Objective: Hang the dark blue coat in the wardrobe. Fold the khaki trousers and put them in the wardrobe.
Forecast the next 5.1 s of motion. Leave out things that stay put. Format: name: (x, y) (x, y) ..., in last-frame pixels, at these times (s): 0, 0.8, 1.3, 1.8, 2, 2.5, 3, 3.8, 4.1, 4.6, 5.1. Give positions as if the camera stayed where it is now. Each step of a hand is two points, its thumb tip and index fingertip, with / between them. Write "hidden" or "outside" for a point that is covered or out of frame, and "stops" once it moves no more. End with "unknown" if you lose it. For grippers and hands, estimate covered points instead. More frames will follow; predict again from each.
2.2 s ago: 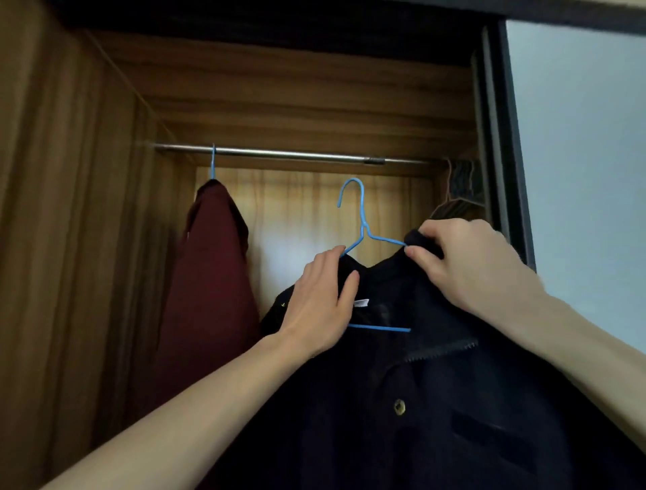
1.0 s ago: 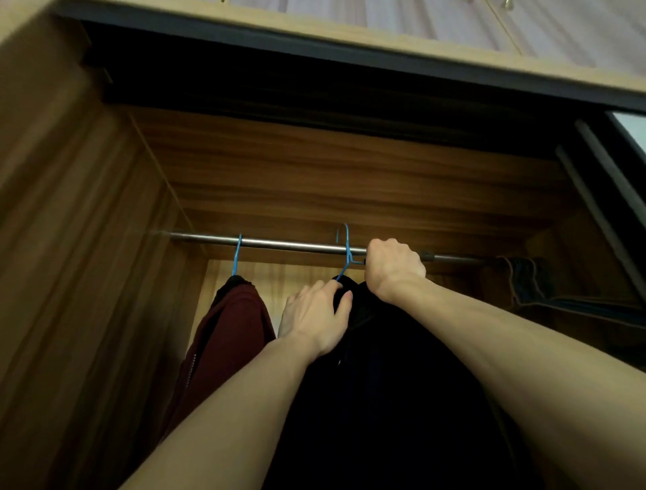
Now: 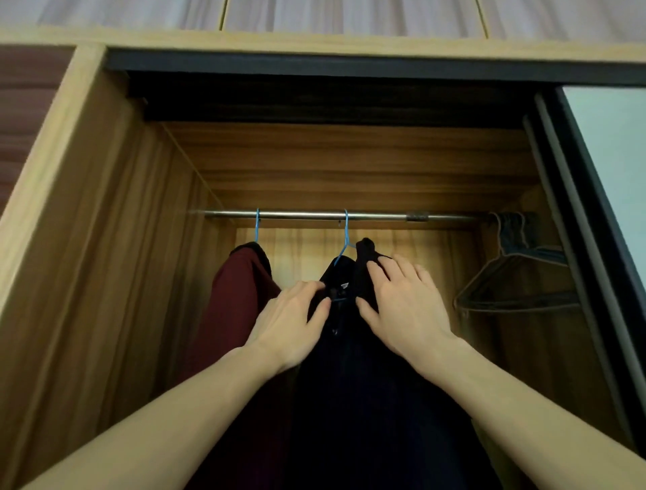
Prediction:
dark blue coat on a blue hanger: (368, 414) outside outside hidden hidden hidden hidden hidden hidden hidden hidden
left hand: (326, 297)/(324, 283) outside unknown
right hand: (358, 297)/(372, 268) outside unknown

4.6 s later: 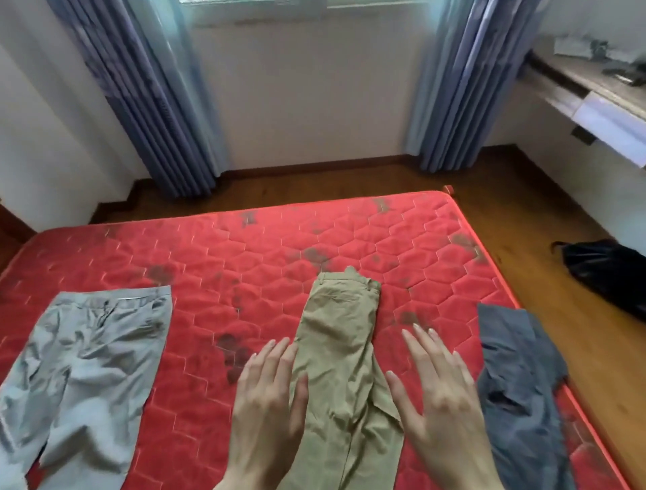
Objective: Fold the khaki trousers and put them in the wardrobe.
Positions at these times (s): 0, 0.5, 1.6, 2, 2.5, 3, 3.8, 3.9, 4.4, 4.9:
khaki trousers: (341, 404) (341, 404) (323, 470) outside outside (324, 485) outside outside hidden hidden
left hand: (304, 376)/(299, 348) (326, 345)/(324, 329) (272, 443)/(268, 450) (242, 479)/outside (284, 401)/(267, 395) (259, 420)/(248, 422) unknown
right hand: (394, 375)/(402, 333) (360, 343)/(372, 317) (379, 443)/(375, 448) (351, 478)/(359, 486) (326, 386)/(333, 377) (382, 386)/(383, 401) unknown

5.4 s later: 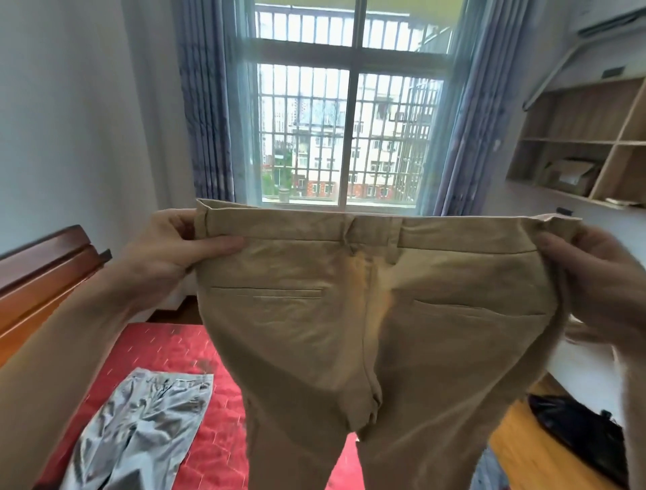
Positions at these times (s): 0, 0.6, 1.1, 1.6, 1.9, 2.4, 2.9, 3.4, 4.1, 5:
khaki trousers: (363, 364) (363, 344) (414, 355) (380, 361) (370, 351) (380, 339) (351, 373) (310, 350) (313, 263) outside
left hand: (234, 242)/(238, 222) (268, 214)/(279, 207) (374, 233)/(384, 223) (357, 230)/(350, 227) (345, 224)/(341, 215) (325, 197)/(319, 188) (331, 278)/(327, 271) (292, 269)/(281, 258) (281, 222)/(294, 218) outside
right hand: (539, 231)/(514, 226) (485, 195)/(472, 203) unknown

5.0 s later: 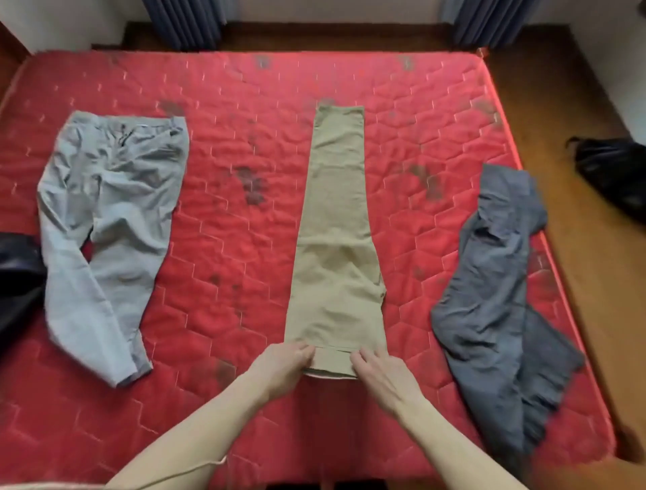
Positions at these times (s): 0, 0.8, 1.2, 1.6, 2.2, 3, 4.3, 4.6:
khaki trousers: (336, 248) (336, 289) (336, 289) (336, 289) (337, 297) (337, 303) (337, 287) (337, 285)
left hand: (297, 363)/(304, 360) (319, 353)/(319, 329) (321, 367)/(321, 342) (278, 386)/(315, 367) (303, 388)/(318, 357) (309, 358)/(312, 366) (304, 328)/(295, 319) (332, 344)/(330, 319)
right hand: (368, 386)/(364, 375) (327, 345)/(329, 324) (339, 357)/(345, 334) (362, 397)/(345, 366) (371, 378)/(348, 365) (366, 351)/(366, 356) (370, 329)/(376, 313) (343, 334)/(352, 312)

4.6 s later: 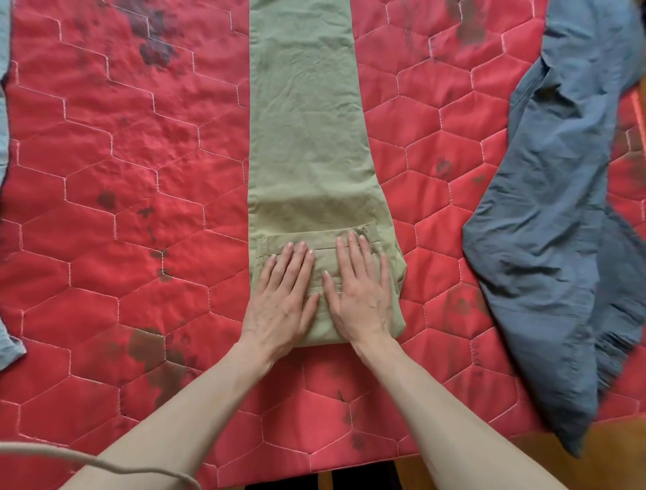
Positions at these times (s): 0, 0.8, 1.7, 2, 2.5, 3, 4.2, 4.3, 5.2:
khaki trousers: (315, 197) (313, 188) (320, 226) (322, 215) (311, 198) (311, 184) (314, 186) (317, 190) (304, 166)
left hand: (313, 290)/(307, 252) (277, 301)/(297, 260) (260, 346)/(280, 309) (246, 283)/(275, 284) (272, 247)/(257, 236) (265, 229)/(238, 198) (244, 254)/(284, 215) (257, 265)/(285, 220) (246, 156)/(260, 181)
right hand: (330, 273)/(343, 239) (368, 300)/(350, 262) (397, 332)/(372, 298) (387, 292)/(387, 290) (381, 208)/(381, 227) (367, 211)/(379, 177) (381, 244)/(352, 213) (379, 249)/(355, 214) (368, 164)/(366, 181)

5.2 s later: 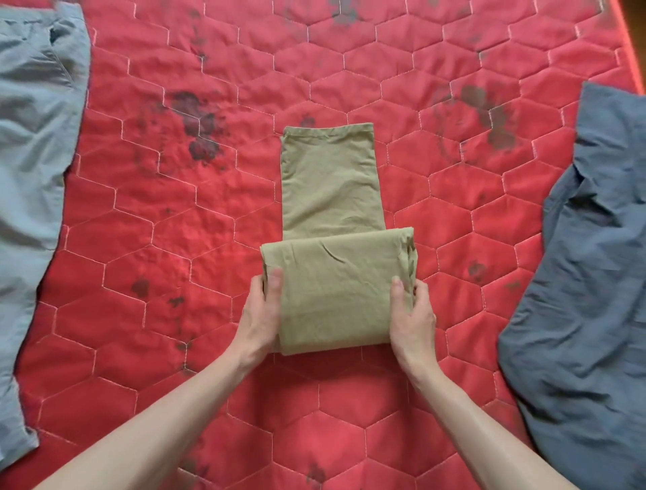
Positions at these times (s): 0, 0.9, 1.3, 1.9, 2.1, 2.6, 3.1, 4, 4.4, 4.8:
khaki trousers: (335, 268) (340, 253) (340, 260) (340, 263) (340, 256) (322, 204) (324, 200) (384, 326) hidden hidden
left hand: (280, 265)/(290, 279) (337, 294)/(333, 252) (288, 287)/(317, 260) (278, 288)/(293, 248) (273, 285)/(286, 259) (274, 201)/(270, 216) (288, 189)/(280, 198) unknown
right hand: (401, 276)/(396, 287) (363, 273)/(386, 239) (406, 295)/(386, 256) (405, 290)/(393, 258) (412, 269)/(406, 255) (372, 188)/(384, 182) (359, 168)/(363, 186) unknown

